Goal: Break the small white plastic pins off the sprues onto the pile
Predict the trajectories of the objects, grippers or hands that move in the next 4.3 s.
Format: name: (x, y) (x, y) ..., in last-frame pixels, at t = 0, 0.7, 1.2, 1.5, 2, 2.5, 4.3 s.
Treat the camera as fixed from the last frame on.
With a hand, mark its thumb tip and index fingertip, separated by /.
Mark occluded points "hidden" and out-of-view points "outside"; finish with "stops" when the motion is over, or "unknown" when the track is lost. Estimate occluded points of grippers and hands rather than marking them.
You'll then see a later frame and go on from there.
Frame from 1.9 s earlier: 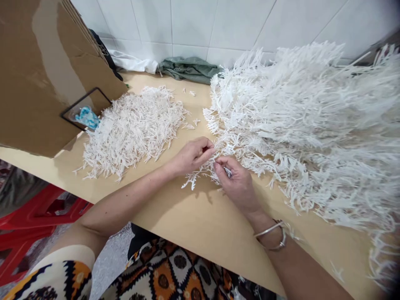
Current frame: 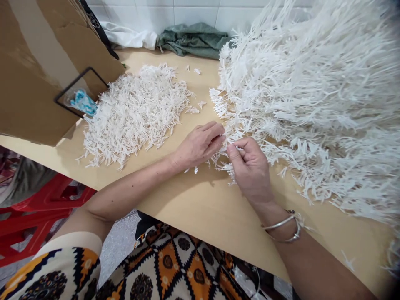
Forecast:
left hand: (226, 137)/(218, 143) (181, 92)/(168, 86) (230, 145)/(229, 143) (228, 137)/(221, 139) (176, 91)/(164, 78) (231, 158)/(223, 148) (172, 113)/(166, 89)
right hand: (227, 146)/(231, 153) (232, 145)/(233, 150) (231, 146)/(235, 144) (227, 146)/(233, 144) (230, 147)/(231, 145) (230, 148)/(241, 138) (227, 150)/(232, 151)

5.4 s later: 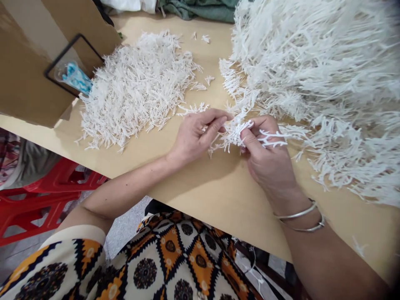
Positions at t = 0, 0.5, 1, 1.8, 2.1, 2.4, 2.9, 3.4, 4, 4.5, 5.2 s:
white branched plastic sprue: (242, 133) (254, 128) (245, 135) (245, 134) (242, 133) (242, 135) (238, 144) (241, 136) (246, 131) (245, 132) (247, 134)
left hand: (226, 120)/(230, 123) (184, 82)/(193, 82) (230, 123)/(225, 120) (207, 100)/(205, 93) (236, 129)/(228, 125) (227, 129)/(229, 125) (216, 120)/(220, 127) (163, 86)/(162, 63) (239, 135)/(232, 121) (232, 121)/(225, 125) (242, 131)/(222, 122)
right hand: (240, 130)/(243, 132) (247, 123)/(257, 125) (235, 132)/(241, 133) (236, 131)/(244, 130) (237, 133)/(233, 127) (243, 130)/(240, 126) (227, 135)/(231, 144) (238, 128)/(237, 135) (243, 127)/(240, 124) (237, 132)/(243, 129) (235, 131)/(240, 132)

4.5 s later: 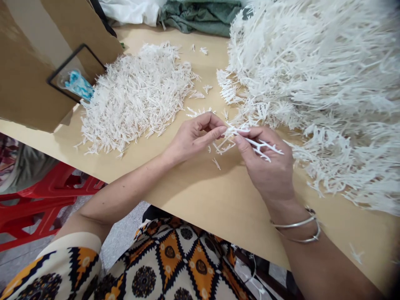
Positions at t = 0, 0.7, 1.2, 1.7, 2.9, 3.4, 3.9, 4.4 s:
white branched plastic sprue: (242, 139) (244, 142) (247, 138) (252, 137) (248, 136) (263, 134) (255, 134) (248, 140)
left hand: (230, 129)/(223, 132) (239, 139)/(220, 129) (234, 138)/(220, 135) (239, 136)/(226, 131) (239, 138)/(227, 151) (245, 150)/(232, 159) (182, 93)/(166, 68) (231, 132)/(224, 134)
right hand: (235, 139)/(240, 137) (233, 138)/(238, 139) (245, 132)/(249, 137) (246, 131)/(254, 135) (238, 135)/(239, 136) (254, 125)/(256, 129) (248, 129)/(250, 129) (234, 136)/(238, 135)

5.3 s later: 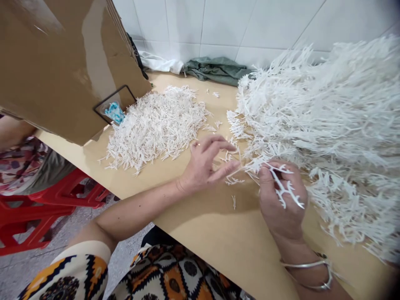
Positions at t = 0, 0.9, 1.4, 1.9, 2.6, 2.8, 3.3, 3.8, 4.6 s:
white branched plastic sprue: (270, 173) (281, 178) (276, 173) (279, 167) (272, 177) (262, 182) (259, 180) (253, 174) (258, 176)
left hand: (239, 162)/(232, 151) (245, 169)/(242, 160) (233, 158)/(235, 156) (238, 163)/(239, 162) (246, 175)/(244, 161) (248, 176)/(243, 174) (246, 173)/(238, 181) (247, 174)/(229, 181) (247, 171)/(234, 182)
right hand: (261, 170)/(264, 167) (264, 176)/(272, 175) (268, 175)/(277, 170) (273, 165)/(285, 164) (260, 172)/(267, 170) (248, 175)/(251, 171) (245, 175)/(248, 173) (246, 168)/(247, 169) (248, 169)/(249, 170)

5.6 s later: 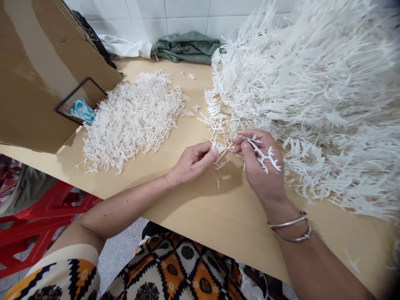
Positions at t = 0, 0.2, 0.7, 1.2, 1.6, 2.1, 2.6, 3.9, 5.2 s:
white branched plastic sprue: (249, 148) (249, 146) (240, 153) (213, 168) (202, 160) (206, 182) stops
small white plastic pin cluster: hidden hidden hidden hidden hidden hidden (224, 133) (215, 135) (221, 137)
left hand: (221, 151)/(211, 164) (202, 135)/(200, 149) (200, 132)/(198, 119) (194, 130)/(194, 122) (194, 129)/(196, 126) (205, 142)/(209, 128) (201, 133)/(204, 127) (212, 144)/(218, 124) (227, 161)/(218, 146)
right hand: (242, 141)/(241, 133) (244, 139)/(247, 132) (232, 151)/(229, 144) (212, 169)/(201, 164) (218, 189)/(193, 168) (244, 156)/(242, 140) (228, 136)/(228, 133) (241, 127)/(227, 112) (224, 133)/(237, 130)

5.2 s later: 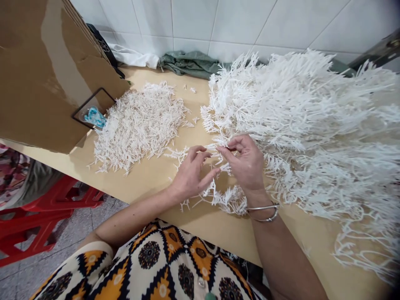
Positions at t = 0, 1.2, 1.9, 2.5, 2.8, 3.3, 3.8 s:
left hand: (218, 170)/(213, 157) (216, 153)/(216, 142) (215, 146)/(210, 148) (213, 151)/(212, 150) (209, 147)/(209, 149) (178, 124)/(175, 121) (215, 146)/(206, 151)
right hand: (218, 147)/(229, 145) (226, 142)/(224, 146) (210, 153)/(218, 144) (215, 154)/(216, 147) (213, 151)/(211, 156) (215, 149)/(215, 153) (216, 149)/(213, 153)

